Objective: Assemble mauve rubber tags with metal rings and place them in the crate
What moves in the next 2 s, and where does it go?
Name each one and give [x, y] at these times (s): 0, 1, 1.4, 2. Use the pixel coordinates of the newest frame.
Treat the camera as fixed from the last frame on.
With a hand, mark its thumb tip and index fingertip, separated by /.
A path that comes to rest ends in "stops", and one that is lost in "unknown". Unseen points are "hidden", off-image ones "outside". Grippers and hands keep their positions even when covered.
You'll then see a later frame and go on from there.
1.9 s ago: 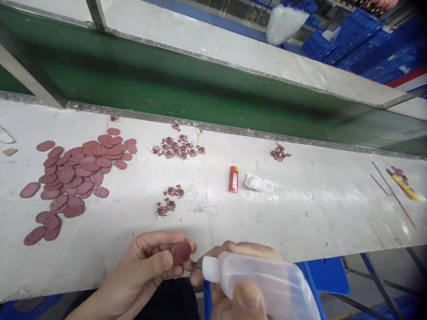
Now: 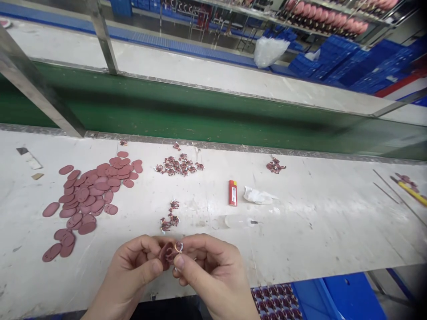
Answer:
left hand: [163, 256]/[158, 262] [171, 256]/[166, 260] stops

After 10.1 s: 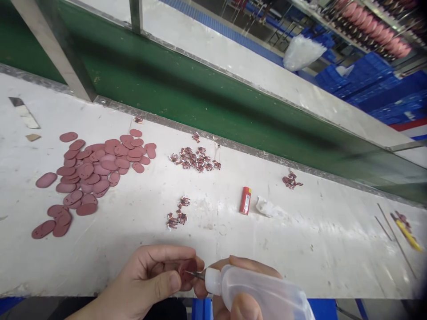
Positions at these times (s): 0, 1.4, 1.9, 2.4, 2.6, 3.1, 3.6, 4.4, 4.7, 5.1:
clear plastic glue bottle: hidden hidden [278, 297] [244, 230] [248, 230] stops
mauve oval tag: [187, 269] [184, 267] [182, 269] [170, 257] [161, 250] [144, 257] [154, 265] [168, 264] [173, 263] [173, 262]
small maroon ornament with ring: [181, 218] [181, 218] [181, 218] [181, 218] [181, 218] [186, 223] [207, 263] [177, 272] [181, 269] [181, 267]
left hand: [182, 271]/[196, 254] [176, 266]/[187, 250] [174, 267]/[187, 249] [162, 253]/[176, 240] [154, 244]/[165, 232] [135, 253]/[149, 236] [144, 268]/[159, 244] [168, 274]/[160, 280] [171, 268]/[169, 276] [171, 266]/[170, 275]

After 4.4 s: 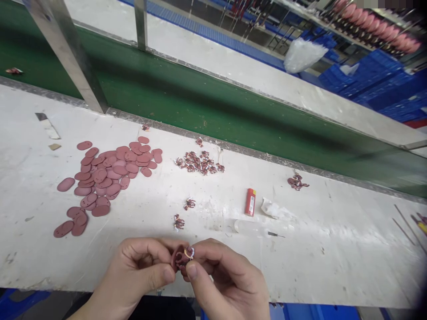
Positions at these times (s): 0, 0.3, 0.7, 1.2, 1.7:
mauve oval tag: [177, 258] [182, 256] [182, 255] [180, 254] [197, 260]
small maroon ornament with ring: [187, 256] [191, 253] [191, 253] [188, 251] [208, 261]
left hand: [178, 266]/[170, 271] [181, 261]/[179, 269] [181, 258]/[180, 267] [178, 252]/[177, 266] [107, 238]/[113, 215]
right hand: [188, 259]/[185, 257] [192, 257]/[190, 256] [190, 257]/[186, 253] [189, 253]/[187, 252] [213, 252]/[207, 255]

